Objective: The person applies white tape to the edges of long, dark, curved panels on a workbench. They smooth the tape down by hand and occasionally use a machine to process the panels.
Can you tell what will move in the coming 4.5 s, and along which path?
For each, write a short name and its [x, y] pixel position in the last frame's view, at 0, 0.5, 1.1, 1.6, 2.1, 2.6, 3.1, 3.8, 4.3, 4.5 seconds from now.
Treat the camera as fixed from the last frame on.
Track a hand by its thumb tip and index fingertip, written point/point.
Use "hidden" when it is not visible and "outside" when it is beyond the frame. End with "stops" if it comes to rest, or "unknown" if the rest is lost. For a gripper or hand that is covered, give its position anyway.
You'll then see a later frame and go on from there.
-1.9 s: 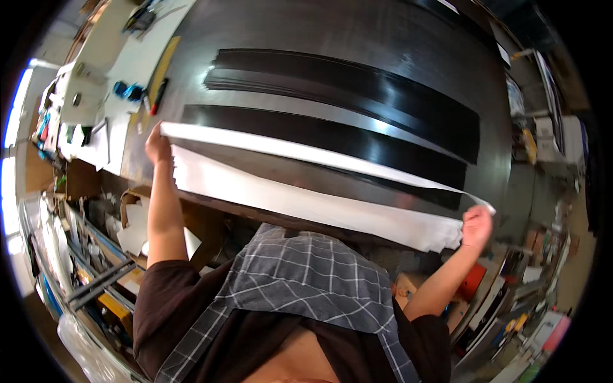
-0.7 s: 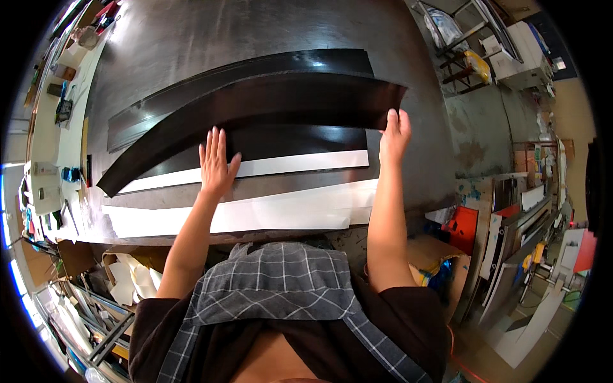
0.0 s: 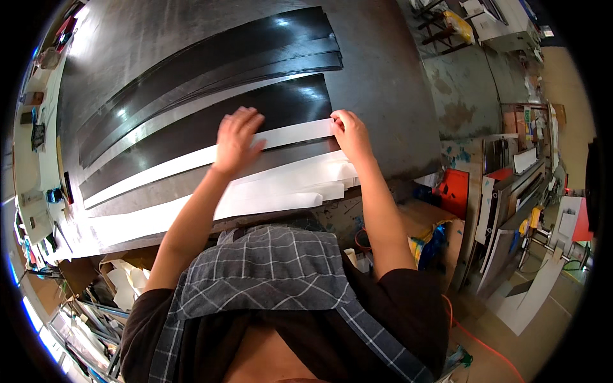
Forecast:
long white backing strip: [203, 158] [202, 158] [197, 161] [93, 223] [127, 184] [197, 201] stops
long glossy black panel: [198, 135] [198, 135] [198, 135] [198, 135] [198, 135] [198, 135] [199, 136] [191, 79] [193, 64] [193, 64]
right hand: [333, 124]/[335, 119] [333, 121]/[336, 121] [317, 130]/[328, 126] [213, 151]/[193, 132] [451, 144]/[440, 144] [346, 156]/[358, 149] [333, 120]/[342, 110] [331, 42]/[338, 50] [333, 127]/[335, 122] [332, 125]/[335, 122]

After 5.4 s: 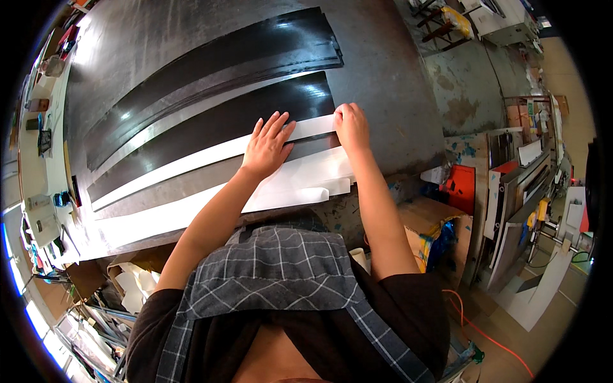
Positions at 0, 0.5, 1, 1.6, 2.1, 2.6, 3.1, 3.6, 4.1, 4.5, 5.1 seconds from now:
long white backing strip: [209, 156] [209, 157] [208, 155] [205, 158] [74, 239] [92, 208] [174, 203] [200, 199] stops
long glossy black panel: [204, 131] [204, 131] [204, 131] [204, 131] [204, 131] [204, 131] [204, 131] [211, 133] [202, 103] [200, 75] [197, 69]
right hand: [338, 113]/[339, 114] [338, 125]/[341, 124] [339, 113]/[340, 114] [324, 127]/[329, 123] [183, 93]/[174, 103] [485, 50]/[484, 65] [362, 147]/[366, 147] [340, 111]/[348, 110] [348, 62]/[347, 70] [332, 45]/[346, 41] [337, 123]/[340, 122]

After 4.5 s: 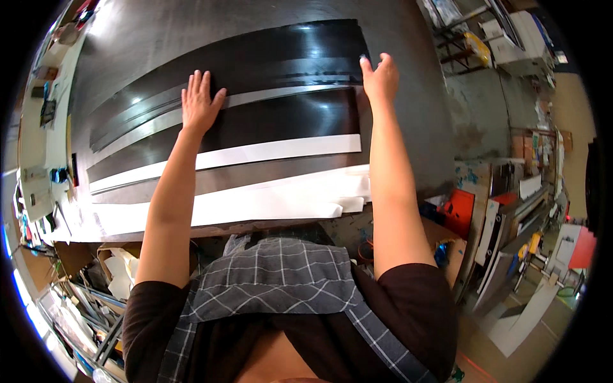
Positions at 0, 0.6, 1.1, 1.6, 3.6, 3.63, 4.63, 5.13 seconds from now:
long white backing strip: [220, 157] [220, 157] [220, 157] [219, 157] [192, 185] [195, 193] [209, 196] [209, 196]
long glossy black panel: [220, 131] [220, 131] [220, 131] [220, 131] [220, 131] [220, 131] [219, 99] [218, 67]
left hand: [223, 91]/[205, 72] [308, 155]/[307, 129] unknown
right hand: [366, 60]/[380, 58] [359, 140]/[362, 140] [358, 139]/[362, 137] [360, 135]/[363, 134] [376, 171]/[375, 172] [373, 173]/[375, 173] [388, 91]/[384, 86] [369, 84]/[377, 81]

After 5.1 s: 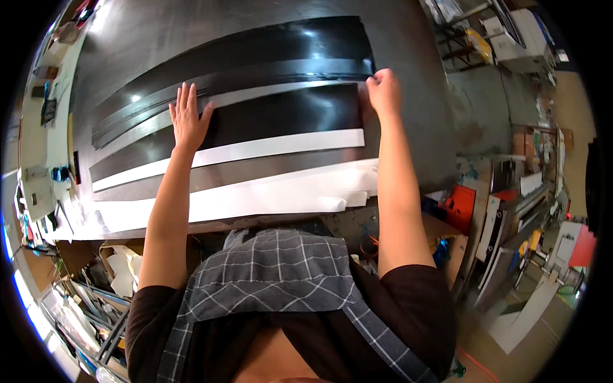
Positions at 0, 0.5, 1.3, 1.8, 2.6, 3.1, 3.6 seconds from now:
long white backing strip: [223, 153] [223, 153] [222, 149] [223, 147] [172, 171] [188, 132] [201, 190]
left hand: [214, 107]/[198, 87] [306, 151]/[306, 126] unknown
right hand: [372, 81]/[380, 78] [363, 135]/[365, 132] [359, 134]/[364, 132] [364, 130]/[365, 130] [225, 196]/[192, 169] [461, 136]/[454, 146] [374, 151]/[389, 146]

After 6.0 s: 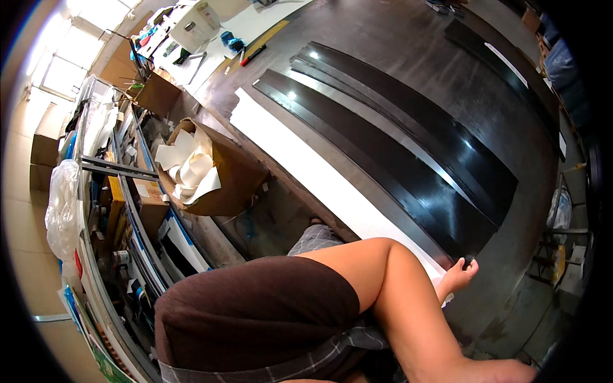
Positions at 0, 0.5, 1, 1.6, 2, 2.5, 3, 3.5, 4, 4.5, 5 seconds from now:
long glossy black panel: [374, 148] [381, 147] [417, 118] [413, 114] stops
long white backing strip: hidden [367, 160] [367, 160] [367, 160] [367, 160] [419, 196] [412, 191] [420, 188] [360, 117] [350, 143] [346, 197]
right hand: [466, 260]/[472, 260] [479, 255]/[485, 248] [493, 217]/[495, 218] [472, 251]/[474, 251] [461, 256]/[467, 252] [461, 254]/[463, 256] [451, 254]/[453, 256] [459, 211]/[457, 215] unknown

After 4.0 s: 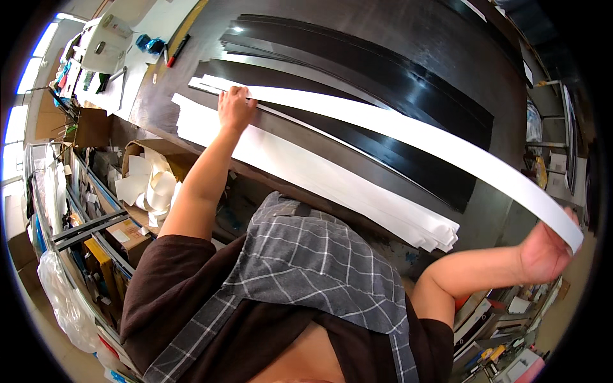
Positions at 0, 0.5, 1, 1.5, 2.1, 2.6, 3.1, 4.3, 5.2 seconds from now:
long white backing strip: [345, 109] [323, 123] [331, 175] stops
long glossy black panel: [340, 127] [340, 127] [347, 121] [377, 85] [397, 74] [420, 90] stops
left hand: [253, 100]/[248, 91] [188, 85]/[191, 76] [296, 140]/[301, 115] [344, 108]/[340, 83] [353, 93]/[345, 69] [412, 194]/[424, 185] [419, 189]/[430, 188] stops
right hand: [574, 247]/[574, 230] [472, 226]/[470, 226] [455, 199]/[468, 203] [476, 170]/[475, 169] [477, 152]/[477, 157] [452, 202]/[457, 197] [454, 199]/[457, 199] [455, 196]/[456, 197] [441, 194]/[443, 197]

